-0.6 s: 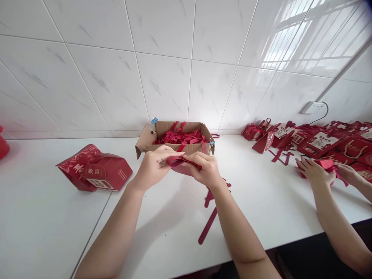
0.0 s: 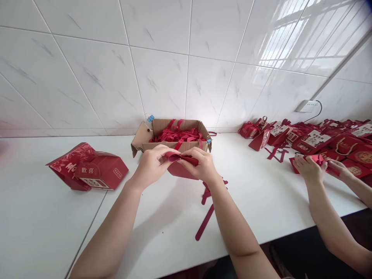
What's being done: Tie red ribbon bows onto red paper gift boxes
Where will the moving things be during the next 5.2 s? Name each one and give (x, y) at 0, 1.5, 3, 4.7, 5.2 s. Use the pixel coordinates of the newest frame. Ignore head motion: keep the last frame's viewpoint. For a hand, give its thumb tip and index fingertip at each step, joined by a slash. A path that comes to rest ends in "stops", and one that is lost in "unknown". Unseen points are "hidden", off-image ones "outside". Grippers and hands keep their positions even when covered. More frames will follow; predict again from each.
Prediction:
plain red paper gift box: (183, 168) (173, 180) (187, 171) (234, 151) (234, 151)
left hand: (177, 158)/(180, 156) (178, 158)/(176, 159) (179, 160)/(176, 152) (58, 148)/(45, 165) (61, 152)/(43, 169)
right hand: (180, 161)/(180, 159) (175, 163)/(175, 161) (193, 153)/(191, 152) (238, 145)/(252, 140) (245, 143)/(260, 135)

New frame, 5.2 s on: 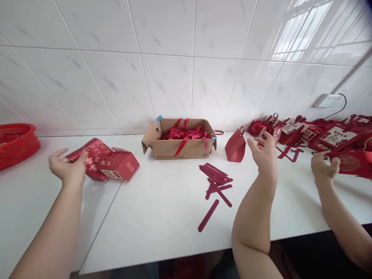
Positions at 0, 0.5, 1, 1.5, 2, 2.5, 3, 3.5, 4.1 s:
red gift box with gold floral pattern and characters: (92, 156) (145, 159) (182, 171) (182, 172) (183, 173) (184, 172) (184, 172) (178, 173) (178, 173)
cardboard box of red ribbons: (182, 139) (182, 139) (182, 139) (182, 139) (182, 139) (181, 137) (183, 138) (178, 137) (175, 137)
left hand: (87, 147)/(75, 160) (137, 144)/(104, 125) (179, 158)/(178, 156) (180, 160)/(178, 162) (172, 140)/(169, 130) (168, 156)/(167, 156) (174, 147)/(169, 145) (166, 158)/(169, 157) (166, 158)/(169, 159)
right hand: (247, 139)/(265, 132) (227, 138)/(230, 122) (188, 158)/(183, 157) (187, 161)/(183, 163) (183, 163)/(184, 167) (187, 165)/(182, 163) (188, 162)/(182, 164) (200, 138)/(197, 135) (207, 148)/(205, 147)

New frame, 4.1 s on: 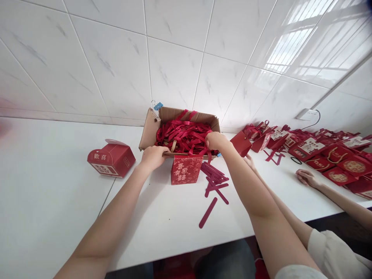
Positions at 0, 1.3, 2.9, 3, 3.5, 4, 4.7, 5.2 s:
red ribbon strap: hidden (198, 141) (204, 163) (204, 162) (190, 145) (194, 157) (195, 148) (191, 147)
left hand: (168, 155)/(170, 156) (168, 155)/(169, 154) (190, 145)/(190, 164) (188, 142)/(190, 162) (189, 150)/(190, 144) (193, 160)/(190, 157) (189, 154)/(191, 158) (192, 154)/(193, 151)
right hand: (210, 148)/(207, 146) (199, 141)/(199, 139) (197, 151)/(195, 153) (196, 153)/(190, 156) (202, 162)/(191, 159) (197, 164)/(199, 160) (191, 159)/(192, 150) (198, 152)/(194, 150)

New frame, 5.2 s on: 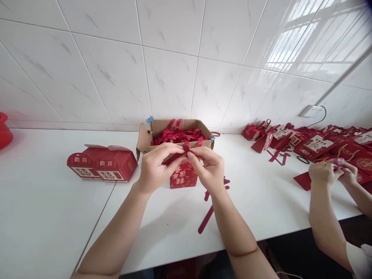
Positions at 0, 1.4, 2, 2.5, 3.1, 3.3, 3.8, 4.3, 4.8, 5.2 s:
red ribbon strap: (183, 151) (190, 151) (191, 157) (189, 171) (186, 187) (186, 190) (194, 187) (194, 171) (189, 167) (186, 165)
left hand: (185, 157)/(184, 155) (185, 155)/(190, 154) (187, 159)/(188, 160) (187, 167)/(188, 173) (187, 176)/(188, 183) (188, 180)/(189, 188) (194, 176)/(193, 182) (182, 168)/(180, 152) (183, 165)/(183, 163) (182, 166)/(183, 164)
right hand: (189, 155)/(185, 153) (194, 151)/(188, 154) (196, 160)/(187, 152) (192, 174)/(190, 167) (191, 180)/(190, 187) (194, 182)/(189, 193) (199, 178)/(193, 187) (200, 171)/(198, 170) (192, 167)/(190, 166) (191, 165)/(189, 166)

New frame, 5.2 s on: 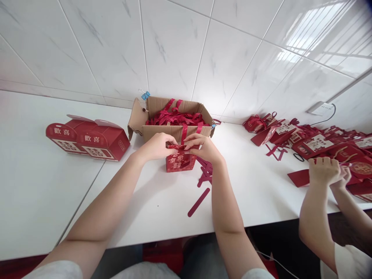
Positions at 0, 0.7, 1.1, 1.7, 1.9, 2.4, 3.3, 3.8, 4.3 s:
red gift box with gold floral pattern and characters: (180, 160) (180, 160) (180, 159) (177, 164) (176, 166) (180, 174) (185, 159) (182, 162) (182, 163)
red ribbon strap: (181, 150) (181, 148) (176, 147) (167, 140) (167, 145) (178, 153) (177, 151) (177, 150) (179, 154)
left hand: (176, 150)/(177, 149) (186, 153)/(178, 148) (174, 149)/(172, 145) (160, 129)/(158, 127) (162, 129)/(161, 131) (174, 148)/(171, 145) (175, 148)/(188, 147) (180, 149)/(186, 145) (174, 155)/(189, 147)
right hand: (187, 151)/(184, 151) (184, 146)/(189, 146) (184, 147)/(189, 147) (180, 152)/(184, 151) (182, 153)/(187, 152) (190, 158)/(195, 157) (194, 153)/(193, 156) (192, 155)/(192, 158) (191, 152)/(190, 153)

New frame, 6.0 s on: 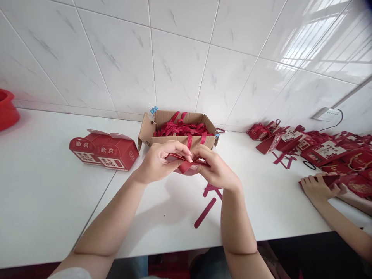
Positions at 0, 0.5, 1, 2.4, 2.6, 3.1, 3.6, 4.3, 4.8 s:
red gift box with gold floral pattern and characters: (187, 166) (184, 165) (184, 166) (183, 163) (184, 162) (185, 164) (184, 167) (245, 173) (263, 179)
red ribbon strap: (185, 166) (183, 158) (186, 153) (187, 145) (186, 144) (186, 142) (185, 143) (262, 156) (282, 168)
left hand: (187, 159)/(190, 160) (186, 154)/(181, 149) (185, 154)/(190, 145) (190, 146)/(187, 145) (188, 145)/(186, 145) (188, 148)/(187, 143) (186, 144)/(184, 141) (170, 132)/(166, 127) (125, 123)/(116, 113)
right hand: (193, 165)/(189, 163) (195, 157)/(190, 156) (197, 154)/(193, 155) (190, 151)/(191, 145) (189, 151)/(191, 145) (190, 148)/(191, 147) (186, 153)/(188, 150) (252, 161)/(256, 163) (253, 187)/(273, 187)

